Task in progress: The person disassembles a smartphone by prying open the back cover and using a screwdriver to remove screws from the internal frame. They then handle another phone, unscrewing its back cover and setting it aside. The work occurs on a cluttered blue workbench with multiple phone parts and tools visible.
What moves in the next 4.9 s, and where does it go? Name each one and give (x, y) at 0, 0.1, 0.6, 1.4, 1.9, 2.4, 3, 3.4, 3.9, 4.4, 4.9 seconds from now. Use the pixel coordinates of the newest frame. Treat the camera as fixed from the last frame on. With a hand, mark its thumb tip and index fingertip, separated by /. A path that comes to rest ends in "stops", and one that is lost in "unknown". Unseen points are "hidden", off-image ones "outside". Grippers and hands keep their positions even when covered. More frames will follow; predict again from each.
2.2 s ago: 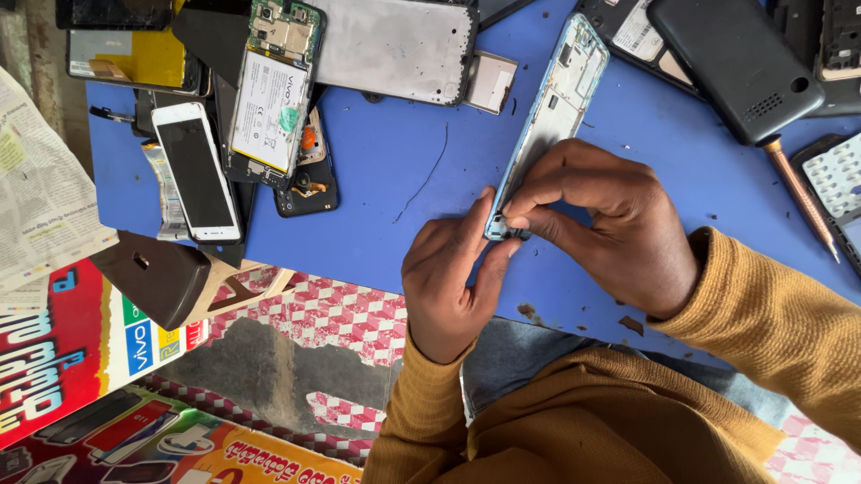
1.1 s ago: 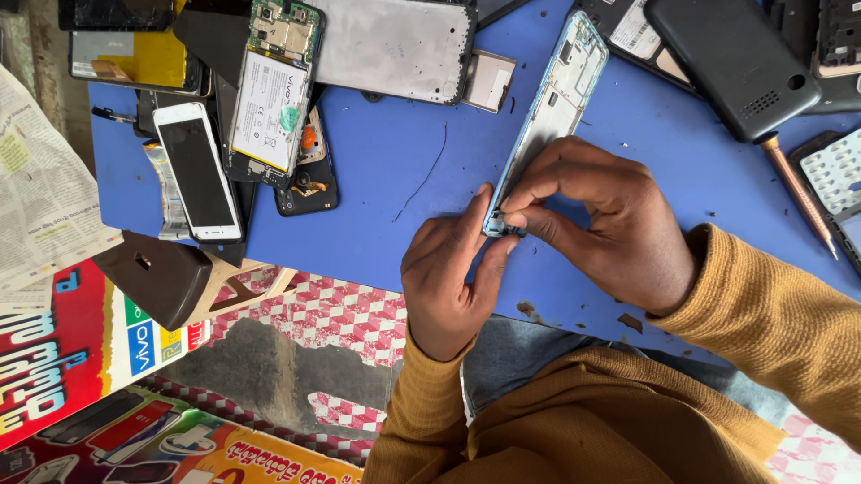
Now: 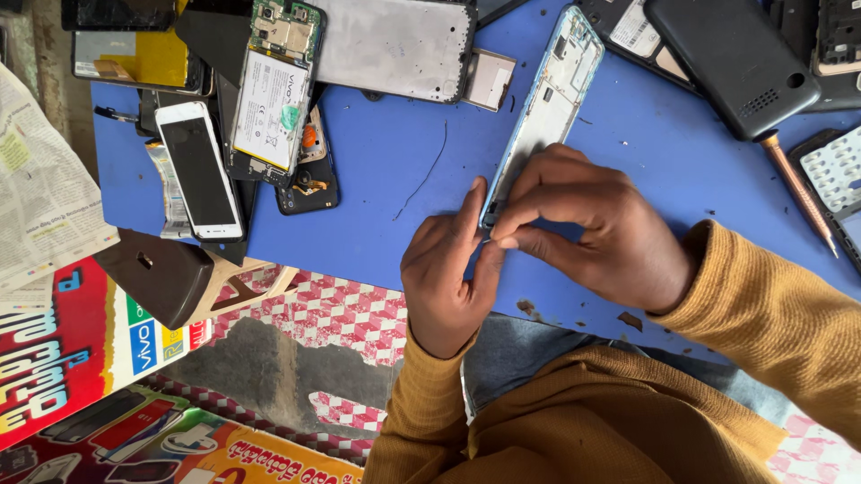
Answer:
blue-edged metal phone frame: (541, 118) (540, 117) (538, 118) (536, 117) (546, 115) (549, 109) (523, 122) (536, 147) (532, 153) (546, 161) (546, 163)
copper precision screwdriver: (798, 191) (798, 191) (798, 191) (798, 191) (798, 191) (798, 191) (798, 191) (798, 191) (798, 191) (744, 166) outside
small flat metal bracket: hidden hidden hidden hidden hidden hidden (553, 151) (577, 181) (602, 211) stops
left hand: (500, 231)/(476, 177) (505, 230)/(472, 178) (502, 231)/(468, 180) (504, 228)/(471, 179) (510, 228)/(476, 175) (510, 226)/(478, 171) (485, 221)/(449, 161) (475, 214)/(466, 182) (525, 242)/(518, 226) (535, 281)/(524, 275) (466, 198)/(465, 146)
right hand: (505, 245)/(502, 231) (506, 235)/(505, 225) (503, 228)/(507, 211) (516, 222)/(505, 207) (517, 219)/(506, 203) (519, 218)/(509, 201) (575, 170)/(565, 148) (599, 201)/(590, 175) (677, 254)/(640, 220) (737, 220)/(747, 195) outside/(853, 244)

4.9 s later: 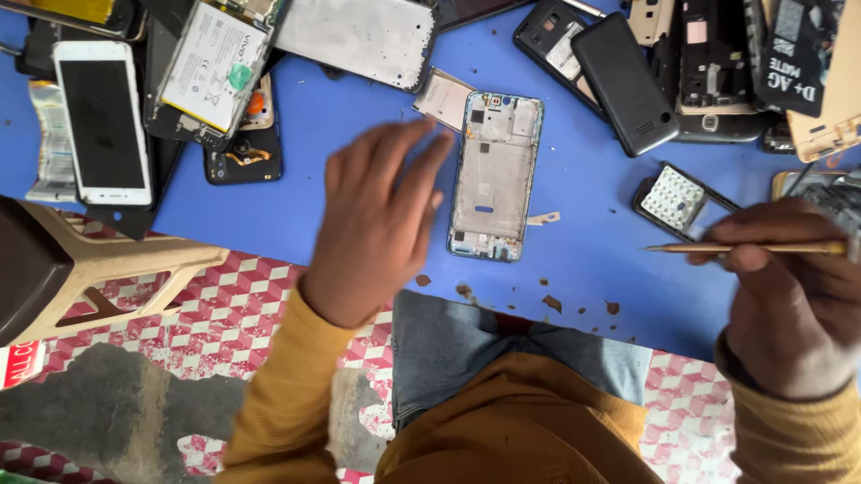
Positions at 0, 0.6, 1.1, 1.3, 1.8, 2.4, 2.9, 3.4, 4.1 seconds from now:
blue-edged metal phone frame: (495, 176) (495, 176) (501, 170) (519, 179) stops
copper precision screwdriver: (751, 247) (716, 236) (559, 207) (575, 216) (676, 181) (628, 180) (607, 181) (595, 180) (587, 160)
left hand: (434, 193)/(440, 140) (441, 170)/(434, 119) (439, 168)/(462, 122) (448, 170)/(450, 118) (568, 297)/(568, 258) (597, 267)/(573, 237) (585, 252)/(573, 222) (590, 257)/(572, 224) (581, 264)/(570, 232)
right hand: (746, 246)/(732, 236) (724, 217)/(691, 209) (525, 185)/(531, 156) (545, 211)/(551, 177) (628, 140)/(622, 153) (572, 128)/(587, 116) (548, 129)/(553, 116) (541, 136)/(545, 120) (536, 121)/(540, 114)

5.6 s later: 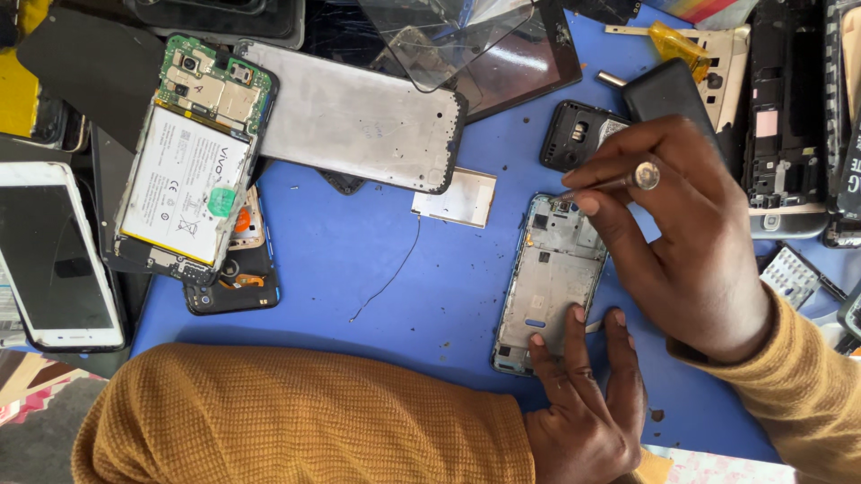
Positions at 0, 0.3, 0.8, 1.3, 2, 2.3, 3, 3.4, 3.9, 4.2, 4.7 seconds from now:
copper precision screwdriver: (608, 186) (602, 186) (607, 193) (602, 195) (833, 320) (819, 315) (794, 251) (807, 258) (686, 215) (668, 200) (650, 190)
left hand: (587, 357)/(608, 318) (580, 359)/(603, 328) (584, 353)/(603, 325) (584, 354)/(602, 333) (601, 365)/(610, 344) (613, 371)/(612, 344) (615, 373)/(616, 344) (612, 373)/(618, 345) (615, 372)/(612, 343) (599, 365)/(610, 344) (599, 364)/(605, 345)
right hand: (581, 196)/(594, 184) (588, 191)/(641, 144) (606, 200)/(657, 193) (607, 199)/(650, 183) (818, 329)/(851, 328) (798, 319)/outside (781, 248)/outside (793, 256)/outside (672, 221)/(851, 202) (644, 205)/(784, 167) (624, 198)/(739, 154)

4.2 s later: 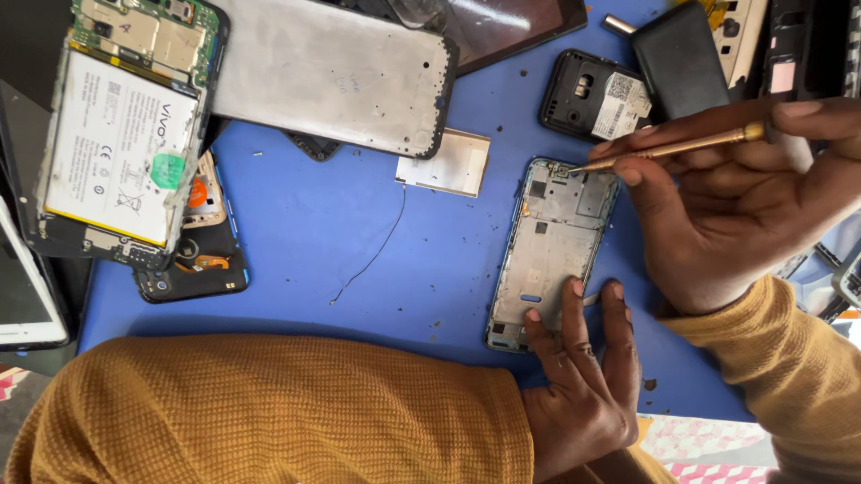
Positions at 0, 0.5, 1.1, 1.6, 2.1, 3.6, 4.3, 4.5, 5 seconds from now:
copper precision screwdriver: (669, 149) (651, 138) (650, 138) (636, 137) (638, 141) (646, 136) (635, 136) (637, 133) (648, 132)
right hand: (640, 158)/(801, 106) (620, 150)/(757, 90) (626, 155)/(772, 96) (611, 153)/(730, 94) (608, 149)/(736, 96) (622, 149)/(740, 86) (621, 147)/(737, 79) (625, 146)/(742, 82) (634, 143)/(766, 89)

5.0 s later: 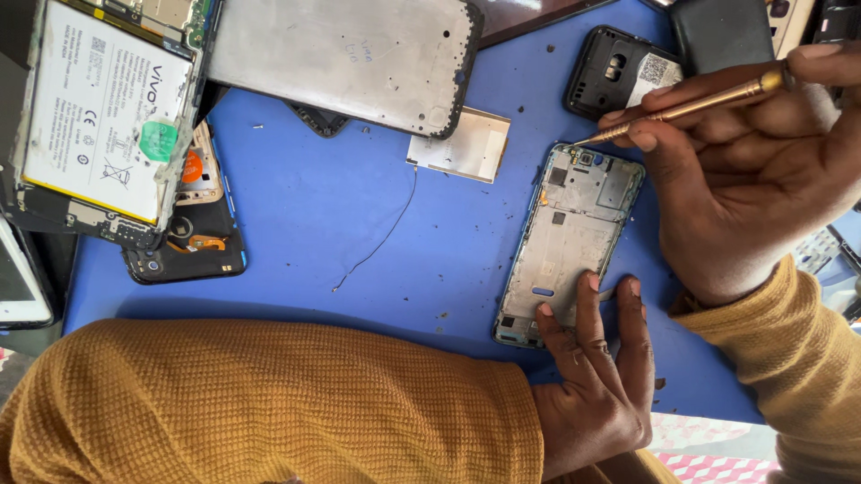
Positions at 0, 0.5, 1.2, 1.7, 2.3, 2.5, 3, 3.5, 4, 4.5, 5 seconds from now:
copper precision screwdriver: (679, 110) (687, 115) (683, 117) (688, 123) (684, 121) (682, 120) (686, 120) (670, 123) (659, 131) (654, 128) (645, 139)
left hand: (598, 317)/(610, 296) (596, 311)/(611, 294) (603, 318)/(611, 297) (619, 322)/(609, 297) (600, 316)/(610, 296) (605, 321)/(610, 296) (602, 314)/(612, 295) (604, 316)/(614, 294) (622, 326)/(609, 291) (595, 315)/(609, 293) (606, 317)/(606, 290)
right hand: (660, 124)/(822, 63) (664, 124)/(824, 56) (654, 129)/(840, 83) (656, 132)/(834, 81) (654, 134)/(838, 76) (654, 132)/(831, 71) (652, 128)/(833, 85) (647, 131)/(799, 74) (627, 128)/(690, 77) (599, 140)/(655, 98) (584, 143)/(620, 125)

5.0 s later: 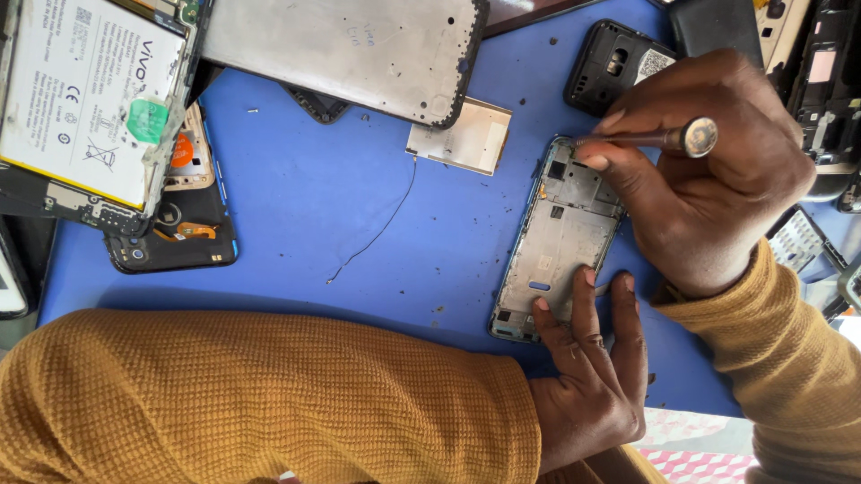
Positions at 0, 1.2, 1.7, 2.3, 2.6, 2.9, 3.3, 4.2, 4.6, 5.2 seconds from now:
copper precision screwdriver: (643, 138) (663, 133) (625, 142) (716, 124) (790, 100) (784, 123) (746, 122) hidden hidden hidden
left hand: (601, 318)/(602, 291) (604, 313)/(604, 287) (629, 319)/(629, 275) (633, 362)/(636, 278) (618, 362)/(643, 274) (614, 358)/(640, 272) (610, 355)/(631, 273) (613, 340)/(660, 250) (623, 375)/(634, 285) (655, 421)/(670, 343)
right hand: (583, 142)/(619, 124) (596, 138)/(627, 125) (571, 149)/(614, 120) (647, 135)/(672, 113) (712, 127)/(801, 30) (736, 129)/(750, 109) (691, 141)/(717, 116) outside outside (736, 262)/(833, 228)

